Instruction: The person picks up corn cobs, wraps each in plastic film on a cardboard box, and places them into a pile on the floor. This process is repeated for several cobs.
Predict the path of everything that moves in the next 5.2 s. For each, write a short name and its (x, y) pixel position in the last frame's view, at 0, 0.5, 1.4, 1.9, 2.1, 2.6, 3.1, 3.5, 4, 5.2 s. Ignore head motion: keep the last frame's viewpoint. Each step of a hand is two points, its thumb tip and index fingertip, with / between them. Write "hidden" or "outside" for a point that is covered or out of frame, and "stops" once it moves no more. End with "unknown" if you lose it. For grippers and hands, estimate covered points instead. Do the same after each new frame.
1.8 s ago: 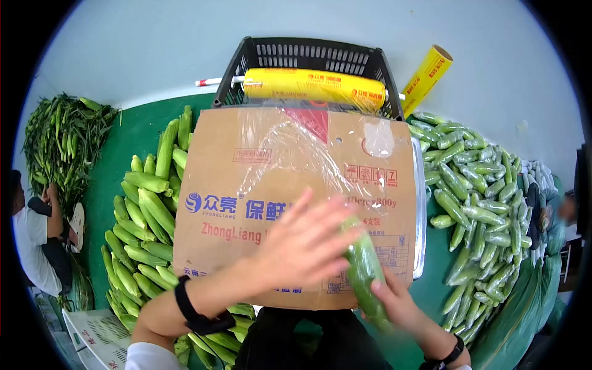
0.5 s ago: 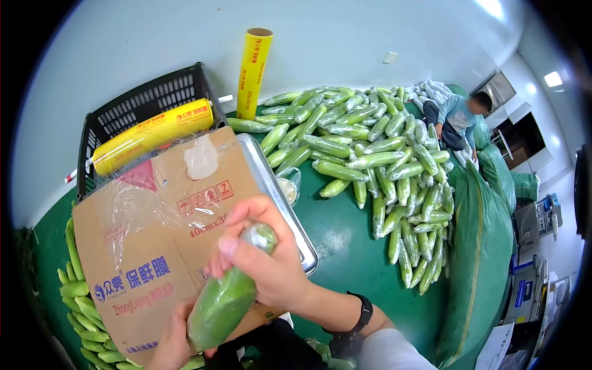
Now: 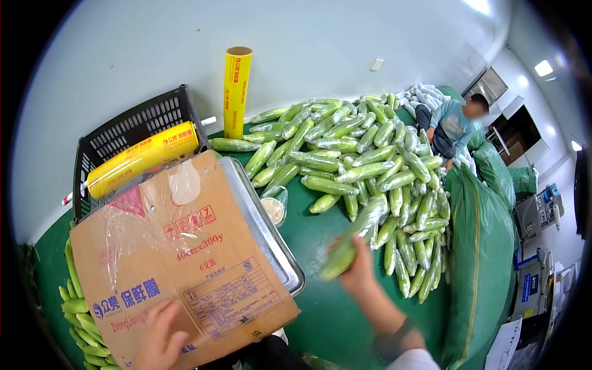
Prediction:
pale green corn cob: hidden hidden hidden (149, 364) (140, 369) hidden (185, 311) (158, 303) (173, 306) (206, 320)
left hand: (183, 334)/(177, 305) (151, 357)/(135, 331) (135, 369)/(130, 369) (146, 360)/(139, 367) (145, 365)/outside unknown
right hand: (354, 236)/(341, 236) (349, 198)/(350, 189) (270, 291)/(271, 294) (260, 300)/(260, 303) (260, 299)/(260, 300) (260, 300)/(260, 302) (254, 316)/(256, 312) (174, 299)/(173, 279) (167, 289)/(178, 280) (196, 327)/(200, 319)

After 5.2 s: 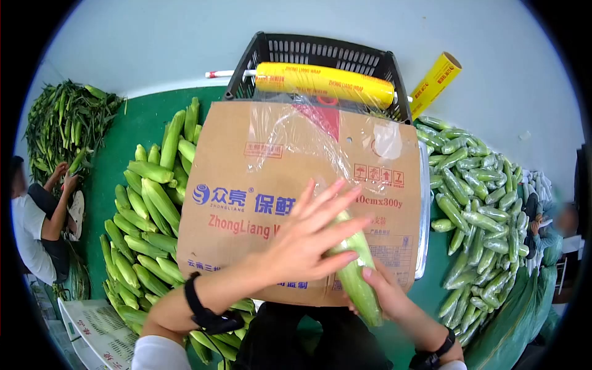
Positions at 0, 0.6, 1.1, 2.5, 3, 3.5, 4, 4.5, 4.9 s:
pale green corn cob: (356, 268) (310, 226) (367, 250) (445, 336) (467, 314) hidden hidden hidden hidden
left hand: (340, 233)/(352, 199) (265, 157)/(279, 162) (290, 224)/(305, 265) (290, 285)/(308, 254) (218, 279)/(221, 255) (193, 302)/(190, 281) (254, 201)/(249, 172) (209, 171)/(208, 168) (210, 300)/(209, 295)
right hand: (359, 272)/(344, 264) (324, 279)/(329, 250) (442, 213)/(425, 206) (452, 336)/(443, 331) (469, 316)/(466, 313) (495, 254)/(496, 248) (393, 231)/(396, 209) (418, 194)/(418, 192) (400, 284)/(399, 284)

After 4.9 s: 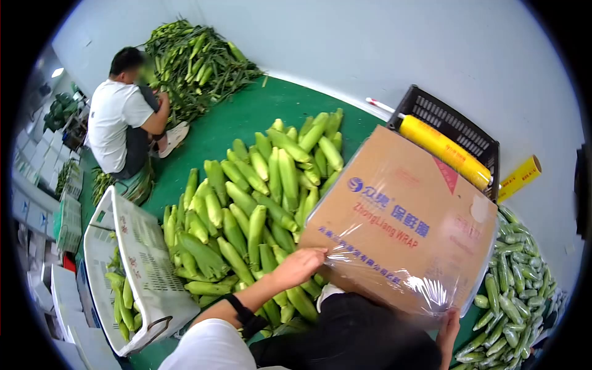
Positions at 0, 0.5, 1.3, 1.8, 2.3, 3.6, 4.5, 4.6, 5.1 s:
green corn cob: (256, 233) (252, 218) (449, 251) (437, 242) (442, 234) (483, 226) (477, 268) (503, 267) (515, 324)
left hand: (318, 263)/(323, 258) (257, 231)/(243, 219) (411, 267)/(431, 249) (427, 228)/(424, 222) (428, 232)/(425, 224) (466, 206)/(470, 182) (420, 261)/(418, 253) (449, 277)/(445, 248) (404, 237)/(416, 219)
right hand: (450, 313)/(449, 313) (445, 310)/(445, 311) (441, 264)/(452, 252) (437, 250)/(444, 249) (423, 258)/(440, 238) (464, 247)/(443, 249) (502, 254)/(496, 245) (520, 262)/(514, 244) (504, 327)/(502, 329)

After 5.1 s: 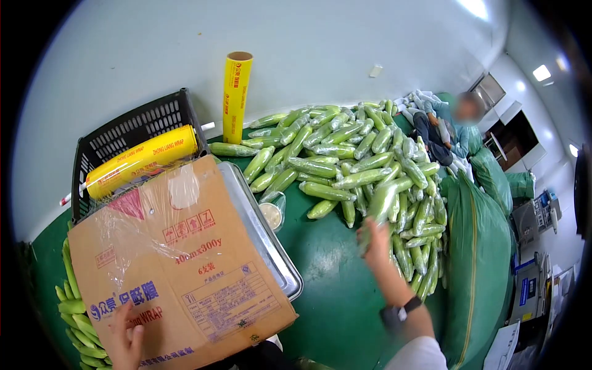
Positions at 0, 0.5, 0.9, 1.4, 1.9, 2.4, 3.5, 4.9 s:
green corn cob: hidden hidden hidden outside (121, 362) (105, 350) (157, 343) (115, 319)
yellow roll of plastic film: (142, 162) (142, 162) (141, 159) (131, 175) (141, 165) stops
left hand: (140, 331)/(129, 305) (127, 323)/(113, 304) (103, 283)/(101, 281) outside (126, 356)/(132, 359) outside/(104, 350) (186, 342)/(162, 318) (86, 269)/(94, 263)
right hand: (370, 217)/(373, 215) (263, 259)/(256, 243) (207, 241)/(204, 240) (262, 303)/(263, 302) (257, 305)/(258, 304) (250, 309)/(252, 306) (186, 316)/(193, 309) (159, 315)/(149, 336)

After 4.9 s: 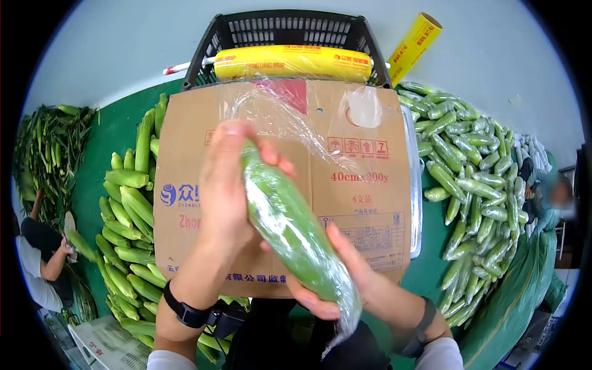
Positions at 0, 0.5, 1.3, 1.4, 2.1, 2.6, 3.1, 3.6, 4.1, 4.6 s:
green corn cob: (294, 231) (398, 279) (494, 231) (513, 223) hidden hidden hidden hidden hidden hidden
white rod with red tip: (178, 68) (178, 68) (178, 68) (178, 68) (178, 68) (179, 70) (185, 71) (193, 72) (206, 61) (190, 66)
left hand: (232, 133)/(251, 130) (244, 213)/(272, 241) (329, 259)/(346, 207) (262, 242)/(268, 198) (128, 151)/(121, 141) (144, 76)/(145, 89) (160, 64)/(162, 74) (179, 56)/(184, 68) (199, 72)/(193, 58) (211, 138)/(210, 134)
right hand: (324, 235)/(272, 255) (443, 284)/(448, 260) (483, 225)/(477, 223) (509, 217)/(509, 221) (404, 230)/(420, 198) (403, 223)/(419, 192) (400, 228)/(418, 196) (398, 229)/(418, 194) (393, 222)/(406, 188) (369, 160)/(372, 157)

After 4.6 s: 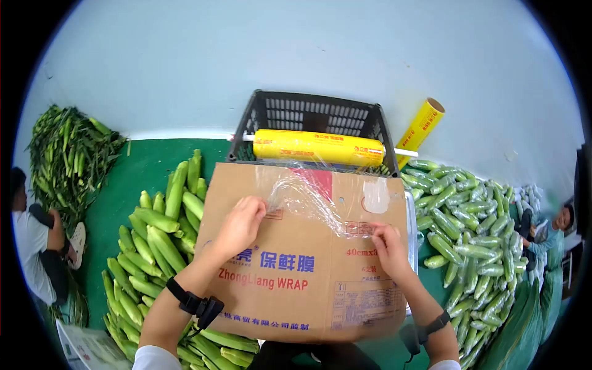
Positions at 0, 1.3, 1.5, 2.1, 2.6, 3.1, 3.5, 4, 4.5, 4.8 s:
green corn cob: hidden (183, 297) (183, 297) (148, 299) (331, 298) (304, 280) (316, 311) (296, 269) (341, 301) (311, 275)
left hand: (259, 213)/(259, 211) (220, 343)/(219, 333) (189, 323)/(171, 307) (135, 293)/(152, 289) (325, 313)/(341, 283) (261, 281)/(263, 275) (318, 312)/(312, 282) (298, 227)/(303, 192) (330, 251)/(319, 213) (275, 223)/(279, 219)
right hand: (376, 239)/(378, 237) (387, 307)/(387, 307) (387, 310)/(387, 310) (386, 311)/(386, 310) (396, 313)/(396, 312) (334, 281)/(346, 264) (336, 289)/(345, 283) (320, 289)/(326, 262) (357, 289)/(316, 316) (341, 302)/(326, 287)

